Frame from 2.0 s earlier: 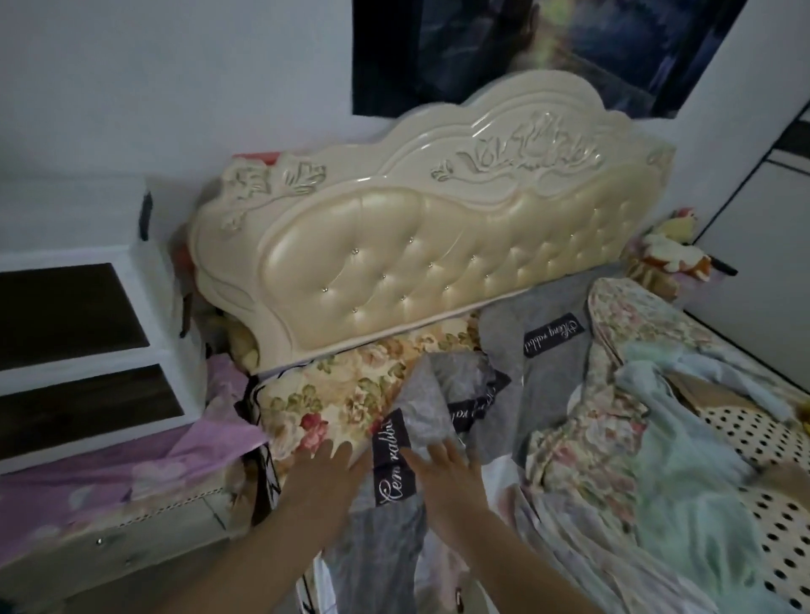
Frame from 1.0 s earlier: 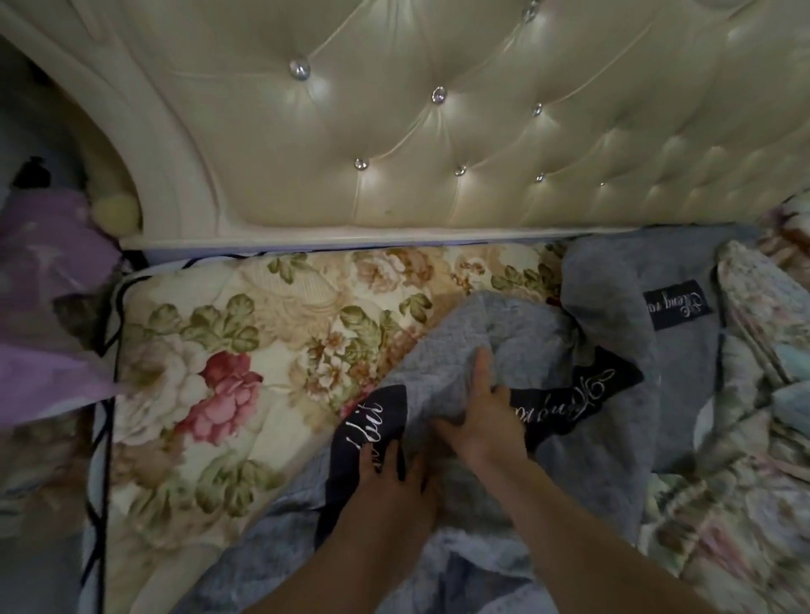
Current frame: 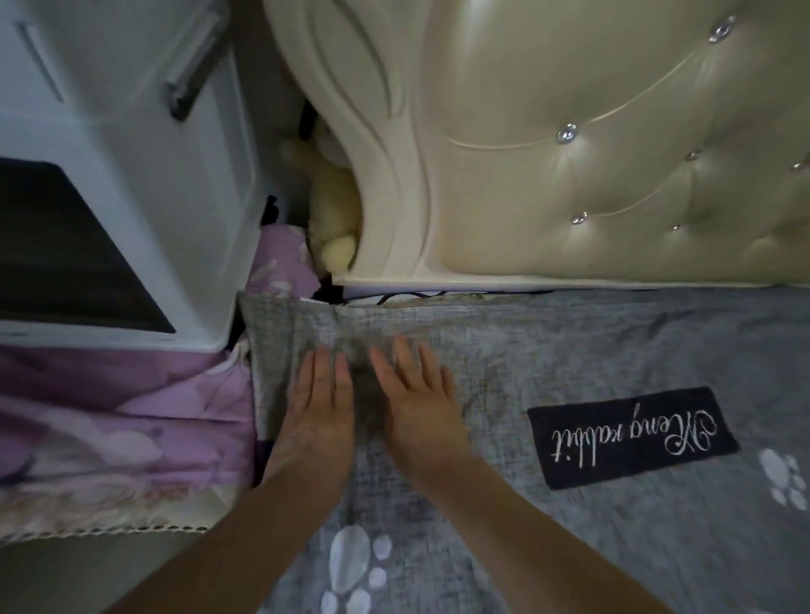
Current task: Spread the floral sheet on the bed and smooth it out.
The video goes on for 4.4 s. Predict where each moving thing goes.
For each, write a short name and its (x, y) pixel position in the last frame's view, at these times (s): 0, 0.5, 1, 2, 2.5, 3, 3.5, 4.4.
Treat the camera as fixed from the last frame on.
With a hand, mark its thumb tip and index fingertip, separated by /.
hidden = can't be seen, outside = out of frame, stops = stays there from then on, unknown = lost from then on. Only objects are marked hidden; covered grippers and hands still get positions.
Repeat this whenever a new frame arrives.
gray rabbit-print sheet: (532, 468) (507, 411) (540, 398) (462, 377) (593, 479) (497, 536) outside outside
right hand: (381, 404)/(374, 342) (301, 367)/(295, 348) (452, 352)/(435, 298) (404, 308)/(407, 283) (450, 362)/(455, 331) (624, 592)/(639, 523) outside unknown

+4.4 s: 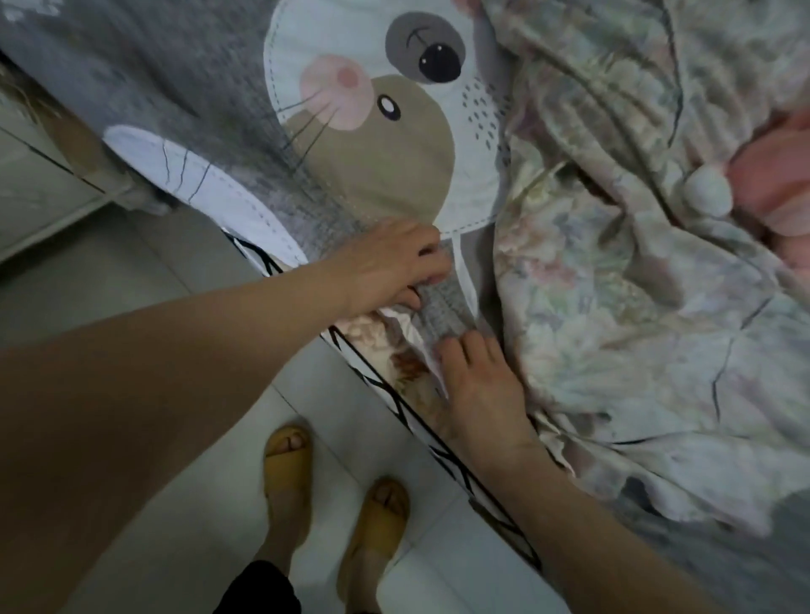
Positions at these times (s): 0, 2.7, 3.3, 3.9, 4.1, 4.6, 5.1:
gray rabbit-print sheet: (329, 177) outside stops
floral sheet: (645, 291) outside outside outside outside outside outside
left hand: (419, 298)/(429, 278) outside outside outside outside outside outside
right hand: (444, 365)/(449, 355) outside outside outside outside outside outside

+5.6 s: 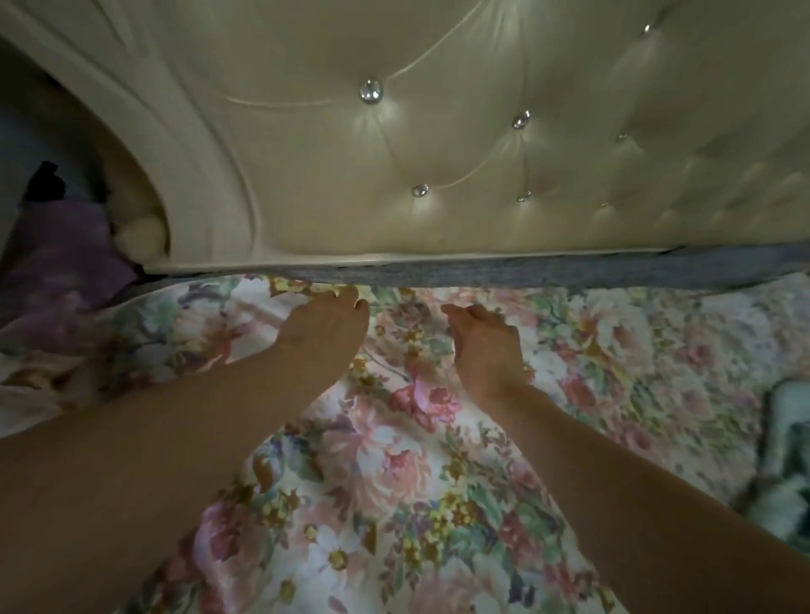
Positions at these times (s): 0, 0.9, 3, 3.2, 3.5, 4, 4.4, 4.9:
floral sheet: (430, 430) (365, 448) outside outside outside outside outside (345, 520)
pink plush animal: hidden hidden outside outside outside outside (515, 493) (471, 420)
left hand: (329, 322)/(356, 295) (322, 291)/(332, 268) unknown
right hand: (463, 327)/(446, 298) (406, 289)/(401, 274) outside outside outside outside outside (80, 478)/(71, 443)

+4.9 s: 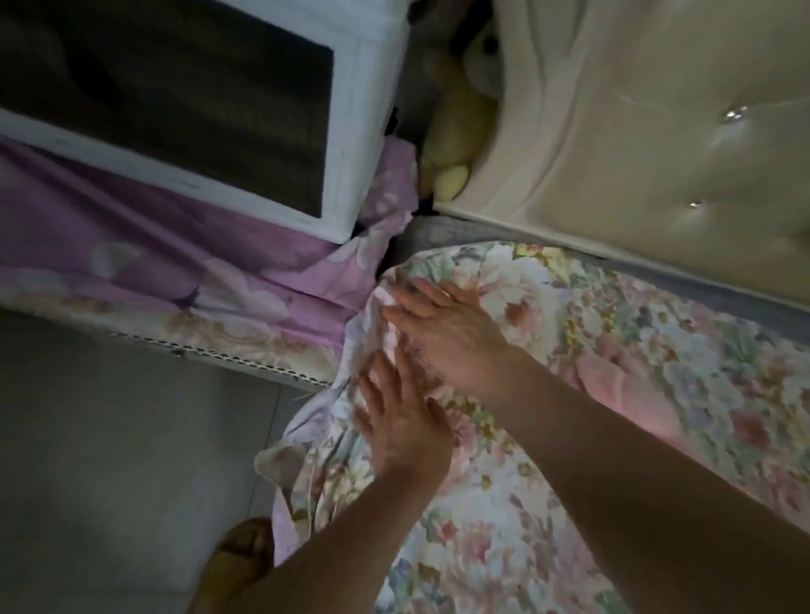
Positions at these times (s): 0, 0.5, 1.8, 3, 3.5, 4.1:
floral sheet: (544, 443) (484, 421) (484, 383) (545, 545) outside outside
left hand: (424, 396)/(393, 344) (372, 344)/(370, 349) (410, 199)/(411, 195) (367, 533)/(418, 514) unknown
right hand: (413, 339)/(393, 315) (367, 314)/(362, 306) (459, 224)/(451, 208) outside/(437, 557) outside outside

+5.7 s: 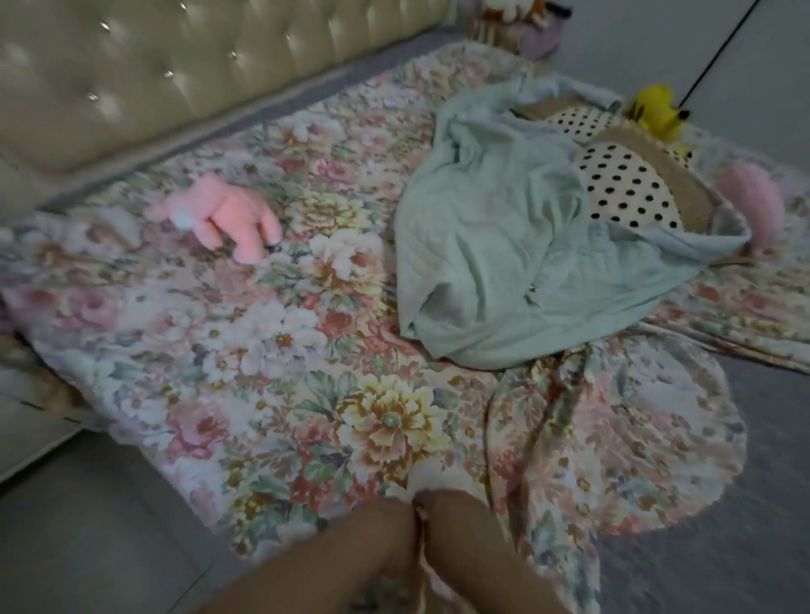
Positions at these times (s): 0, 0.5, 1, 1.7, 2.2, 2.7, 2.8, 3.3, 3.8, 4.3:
floral sheet: (342, 367) (254, 249) (280, 232) (259, 264) (190, 261) (154, 260) (167, 260) (259, 186) (280, 199) (315, 164)
right hand: (418, 516)/(410, 500) (279, 312)/(283, 259) (295, 282)/(290, 242) (147, 315)/(134, 294) (119, 194)/(111, 186) (104, 182)/(98, 174) (97, 203)/(93, 199) (254, 141)/(248, 128) (243, 136)/(241, 132) (243, 158)/(245, 145)

